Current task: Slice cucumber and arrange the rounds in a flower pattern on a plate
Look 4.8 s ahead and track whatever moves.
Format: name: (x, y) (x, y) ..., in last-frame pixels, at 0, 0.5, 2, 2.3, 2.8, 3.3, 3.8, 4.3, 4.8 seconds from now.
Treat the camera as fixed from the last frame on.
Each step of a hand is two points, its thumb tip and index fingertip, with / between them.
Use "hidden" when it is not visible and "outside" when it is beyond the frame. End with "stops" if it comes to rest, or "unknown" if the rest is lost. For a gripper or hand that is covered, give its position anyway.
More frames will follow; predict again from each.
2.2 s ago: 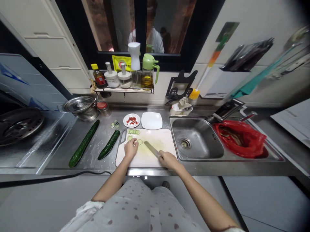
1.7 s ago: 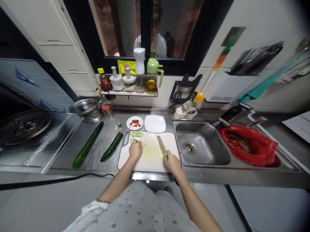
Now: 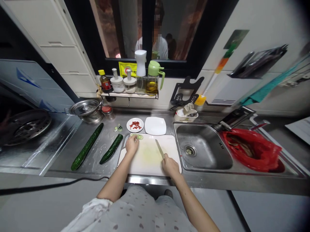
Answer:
kitchen knife: (161, 152) (161, 152) (153, 160) (153, 159) (153, 159) (153, 159) (153, 157) (154, 155) (156, 157)
cucumber slice: (140, 137) (140, 137) (145, 149) stops
left hand: (137, 139)/(137, 136) (139, 138)/(140, 136) (142, 146)/(142, 146) stops
right hand: (166, 160)/(164, 158) (165, 161)/(164, 158) (158, 166)/(158, 166) (159, 167)/(157, 165) (159, 167)/(157, 165) (159, 166)/(156, 164) (160, 163)/(157, 162) (161, 160)/(158, 159) (163, 163)/(161, 161)

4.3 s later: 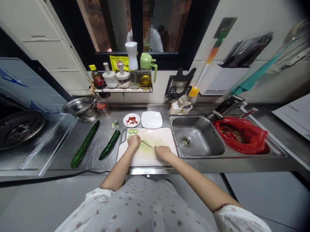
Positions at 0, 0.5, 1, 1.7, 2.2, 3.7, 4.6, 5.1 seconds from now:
kitchen knife: (152, 147) (154, 149) (158, 147) (159, 144) stops
cucumber slice: (143, 142) (143, 143) (144, 142) (143, 144) (131, 142) hidden hidden hidden
cucumber slice: (136, 131) (136, 131) (136, 131) (136, 131) (136, 131) (136, 131) (141, 141) (142, 142)
left hand: (140, 140)/(140, 139) (140, 140)/(140, 139) (140, 140)/(141, 140) (141, 144)/(141, 144) (129, 142)/(128, 142) (134, 133)/(134, 129) (139, 140)/(140, 138) (139, 141)/(140, 139)
right hand: (159, 151)/(156, 151) (161, 154)/(158, 152) (163, 153)/(163, 151) (163, 151)/(162, 149) stops

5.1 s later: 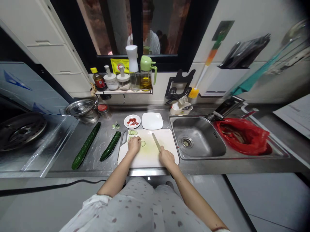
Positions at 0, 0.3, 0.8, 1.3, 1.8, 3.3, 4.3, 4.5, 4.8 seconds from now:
kitchen knife: (158, 145) (157, 146) (153, 154) (153, 154) (153, 153) (151, 149) (152, 148) (154, 150) (158, 153)
right hand: (162, 153)/(161, 150) (163, 154)/(161, 152) (161, 162)/(158, 160) (160, 162)/(157, 158) (161, 161)/(157, 157) (159, 154)/(154, 152) (160, 153)/(156, 151) (163, 156)/(159, 154) (165, 159)/(163, 158)

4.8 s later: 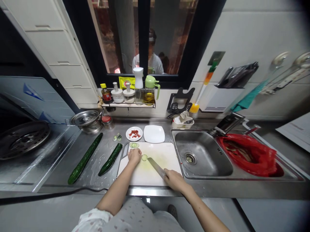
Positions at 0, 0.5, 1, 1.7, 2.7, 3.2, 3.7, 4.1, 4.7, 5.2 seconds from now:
kitchen knife: (159, 169) (168, 161) (166, 160) (165, 161) (165, 161) (165, 160) (165, 161) (164, 161) (155, 170) (154, 170)
cucumber slice: (144, 157) (145, 157) (145, 157) (132, 161) (132, 162) (132, 162) hidden hidden hidden hidden
cucumber slice: (136, 145) (136, 145) (136, 145) (136, 145) hidden hidden hidden (145, 157) stops
left hand: (141, 155)/(141, 154) (141, 153)/(142, 155) (143, 157)/(144, 157) (130, 160)/(130, 160) (135, 145)/(138, 142) (136, 145)/(137, 145) unknown
right hand: (167, 176)/(165, 175) (171, 167)/(171, 166) (170, 167)/(170, 168) (169, 169)/(168, 168) (169, 169)/(168, 168) (169, 169)/(168, 168) (169, 169)/(168, 168) (169, 169)/(168, 167) (161, 177)/(161, 177) (160, 177)/(160, 177)

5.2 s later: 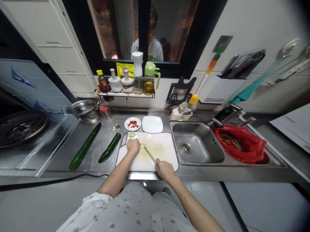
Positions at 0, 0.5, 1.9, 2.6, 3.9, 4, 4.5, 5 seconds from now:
kitchen knife: (152, 157) (151, 156) (150, 152) (152, 150) (163, 148) stops
left hand: (140, 143)/(139, 144) (140, 143)/(139, 144) (140, 143)/(139, 144) (139, 143)/(139, 144) (142, 144)/(141, 144) (142, 144)/(141, 144) (140, 144)/(141, 145) (136, 149)/(137, 146)
right hand: (158, 164)/(157, 163) (158, 162)/(155, 160) (158, 157)/(155, 156) (159, 154)/(156, 153) (167, 154)/(166, 153) stops

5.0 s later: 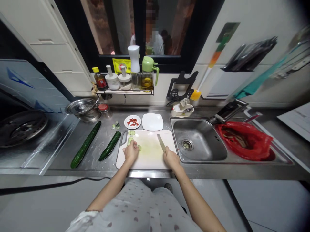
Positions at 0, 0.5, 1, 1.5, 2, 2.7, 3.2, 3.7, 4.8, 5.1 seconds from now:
kitchen knife: (162, 145) (162, 145) (162, 145) (162, 145) (162, 145) (162, 145) (162, 145) (154, 155) stops
cucumber slice: (139, 148) (131, 150) (131, 149) (131, 149) (131, 149) hidden hidden hidden hidden hidden
cucumber slice: (132, 133) (132, 133) (132, 133) (132, 133) (135, 134) (147, 146) (144, 146) stops
left hand: (136, 147)/(137, 145) (127, 150)/(127, 148) (126, 147)/(126, 144) (133, 134)/(131, 131) (133, 134)/(133, 132) (147, 146)/(148, 148) (142, 145)/(142, 143) stops
right hand: (166, 152)/(165, 151) (166, 153)/(165, 151) (166, 153)/(165, 151) (166, 152)/(165, 151) (166, 152)/(165, 151) (166, 152)/(165, 151) (166, 153)/(165, 151) (161, 161)/(160, 161) (161, 163)/(158, 160) (160, 161)/(157, 159)

